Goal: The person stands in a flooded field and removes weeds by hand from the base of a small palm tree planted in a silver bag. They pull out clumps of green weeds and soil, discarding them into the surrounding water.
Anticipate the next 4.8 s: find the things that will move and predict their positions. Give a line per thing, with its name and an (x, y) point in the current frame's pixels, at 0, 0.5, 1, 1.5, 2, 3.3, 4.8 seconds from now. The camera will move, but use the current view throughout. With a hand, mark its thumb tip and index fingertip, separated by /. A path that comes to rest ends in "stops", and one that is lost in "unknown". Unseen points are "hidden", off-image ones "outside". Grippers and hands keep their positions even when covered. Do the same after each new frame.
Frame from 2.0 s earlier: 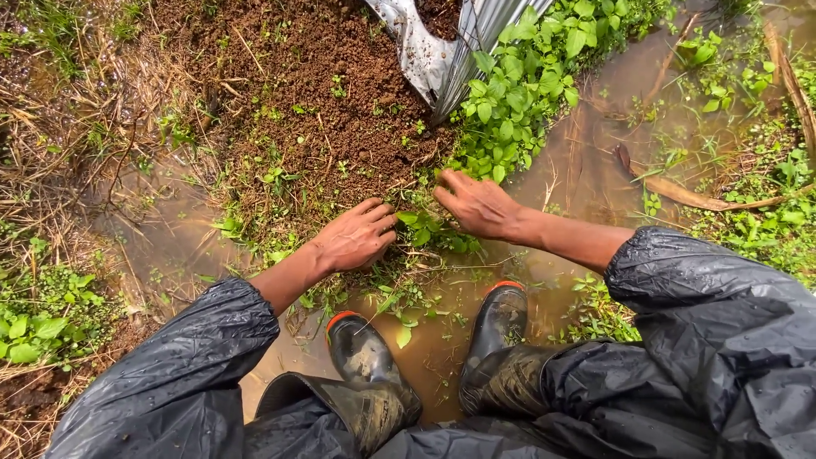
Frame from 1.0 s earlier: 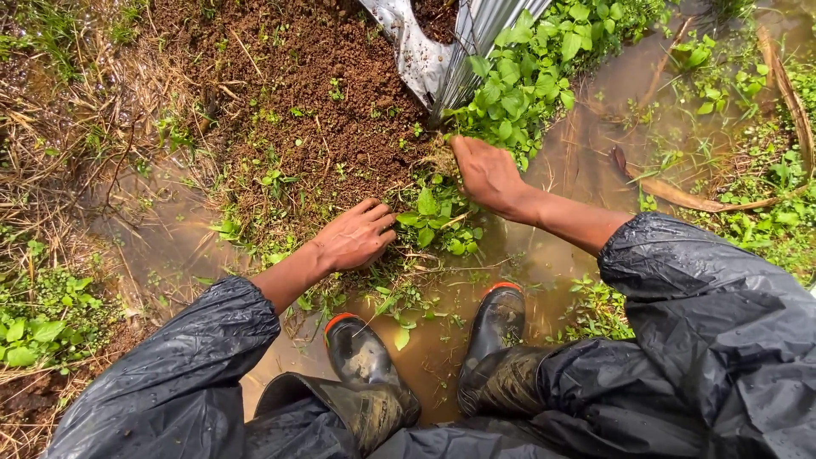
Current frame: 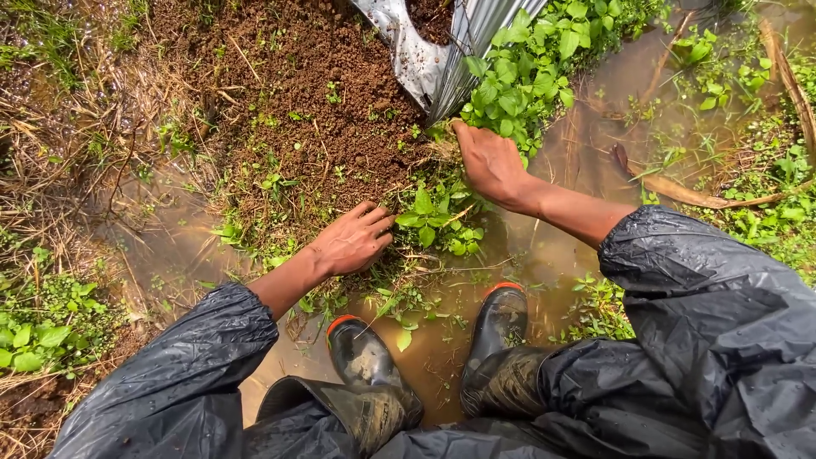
clump of weeds with pale roots: (442, 144) (434, 170) (438, 154) (424, 184) (430, 144) (427, 186) (444, 149)
left hand: (379, 237)/(378, 236) (381, 240)/(378, 236) (385, 237)/(387, 232) (382, 241)/(375, 237) (389, 241)/(375, 238) (387, 222)/(381, 221) (383, 220)/(376, 221)
right hand: (459, 129)/(464, 155) (462, 170)/(452, 177) (455, 136)/(459, 166) (448, 182)/(441, 189) (466, 141)/(443, 141) (446, 181)/(438, 185) (472, 144)/(465, 153)

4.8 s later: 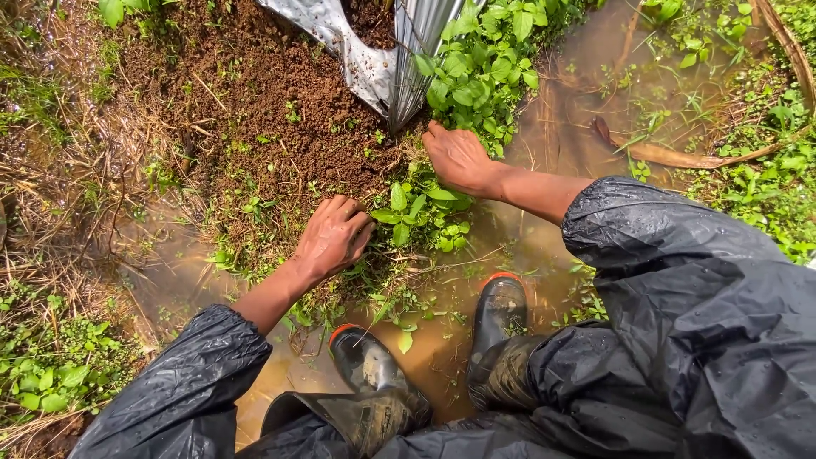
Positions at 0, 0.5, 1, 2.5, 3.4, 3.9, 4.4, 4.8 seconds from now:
clump of weeds with pale roots: (417, 150) (402, 196) (379, 177) (345, 155) (557, 220) (642, 236) hidden hidden
left hand: (366, 229)/(360, 230) (367, 227)/(362, 230) (362, 231)/(357, 233) (314, 168)/(319, 169) (571, 225)/(571, 208) (514, 204)/(519, 196) (385, 110)/(381, 117) (415, 245)/(415, 237)
right hand: (443, 142)/(439, 152) (428, 179)/(409, 184) (403, 150)/(381, 160) (372, 145)/(363, 144) (542, 227)/(559, 217) (642, 237)/(666, 239) (479, 159)/(487, 158) (434, 205)/(442, 210)

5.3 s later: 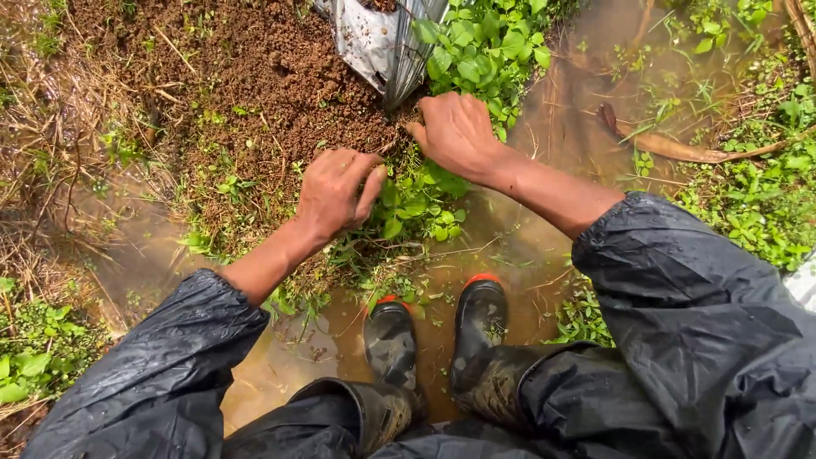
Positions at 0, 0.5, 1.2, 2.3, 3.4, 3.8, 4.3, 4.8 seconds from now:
clump of small weeds and soil: hidden hidden hidden hidden hidden hidden (436, 101) (411, 130)
left hand: (384, 177)/(380, 171) (348, 125)/(338, 119) (348, 130)/(337, 120) (345, 132)/(334, 118) (341, 128)/(331, 113) (347, 130)/(336, 116) stops
right hand: (425, 123)/(430, 132) (424, 139)/(429, 151) (420, 167)/(420, 177) (438, 90)/(434, 103) (429, 83)/(428, 97) (429, 156)/(434, 154) (453, 108)/(450, 113) (433, 118)/(419, 130)

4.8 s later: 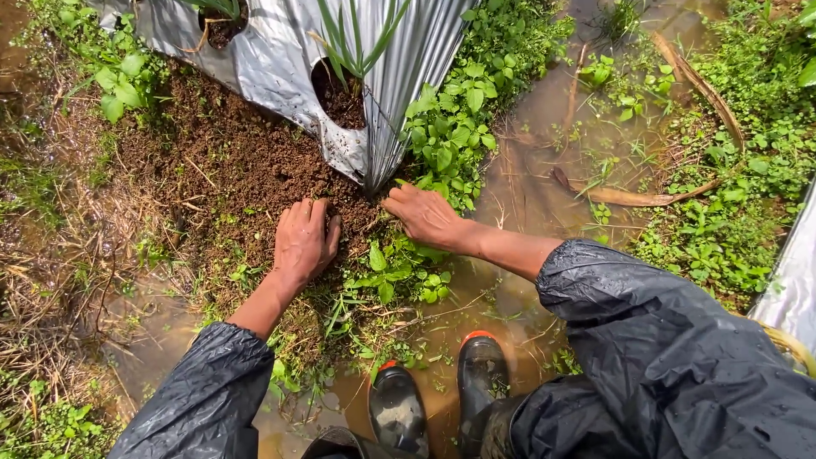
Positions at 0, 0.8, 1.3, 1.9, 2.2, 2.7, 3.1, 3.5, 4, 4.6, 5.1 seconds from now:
clump of small weeds and soil: (389, 212) (413, 156) (399, 187) (402, 190) (421, 160) (408, 161) (414, 190) (414, 163) (395, 182) (388, 205) (374, 227)
right hand: (405, 200)/(396, 211) (420, 177)/(414, 157) (406, 194)/(399, 176) (414, 186)/(401, 177) (412, 172)/(420, 161) (399, 172)/(406, 161) (412, 200)/(421, 182) (414, 175)/(418, 153) (395, 201)/(391, 186) (398, 209)/(392, 204) (380, 227)/(372, 222)

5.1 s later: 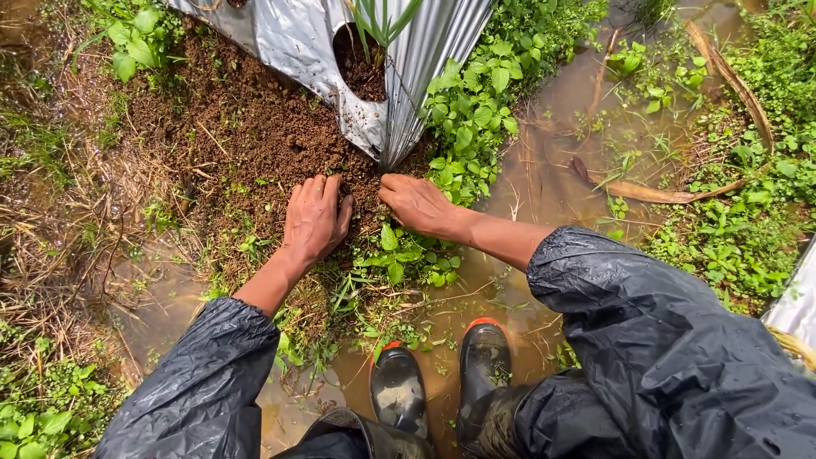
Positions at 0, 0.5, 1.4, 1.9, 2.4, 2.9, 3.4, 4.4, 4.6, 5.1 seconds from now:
clump of small weeds and soil: (388, 204) (377, 174) (406, 216) (395, 207) (433, 150) (400, 180) (393, 194) (353, 231) (371, 187) (361, 195)
left hand: (349, 198)/(340, 187) (342, 169)/(342, 160) (386, 256)/(383, 237) (402, 295)/(401, 263) (406, 291)/(406, 269) (402, 290)/(401, 277) (403, 289)/(405, 276) (410, 284)/(414, 280) (406, 287)/(412, 278) (406, 289)/(414, 278)
right hand: (394, 205)/(386, 198) (391, 185)/(377, 158) (404, 231)/(408, 216) (391, 220)/(400, 207) (431, 159)/(426, 151) (411, 197)/(409, 171) (394, 215)/(401, 194) (371, 225)/(355, 215) (384, 201)/(368, 176) (379, 202)/(361, 191)

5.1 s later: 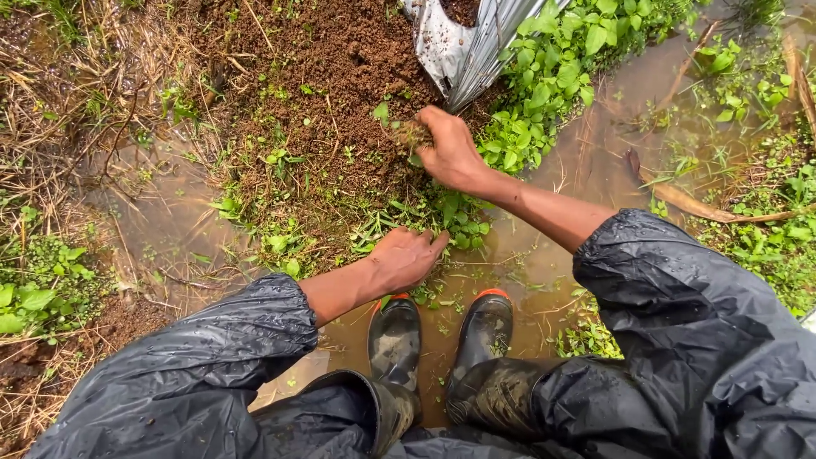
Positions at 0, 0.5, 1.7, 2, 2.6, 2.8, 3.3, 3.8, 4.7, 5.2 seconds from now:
clump of small weeds and soil: (411, 134) (417, 189) (482, 129) (484, 149) (492, 135) (501, 124) (468, 143) (543, 104) (463, 159) (468, 138)
left hand: (435, 245)/(443, 236) (432, 253)/(442, 245) (437, 240)/(453, 219) (445, 245)/(467, 196) (435, 251)/(460, 218) (437, 248)/(461, 218) (433, 248)/(454, 224) (457, 213)/(463, 153) (441, 232)/(456, 205) (444, 184)/(441, 160)
right hand: (429, 147)/(412, 130) (422, 193)/(423, 193) (476, 151)/(493, 127) (494, 170)/(490, 160) (482, 133)/(485, 132) (484, 141)/(486, 143) (455, 157)/(467, 155) (539, 86)/(539, 87) (471, 169)/(461, 154) (486, 146)/(484, 126)

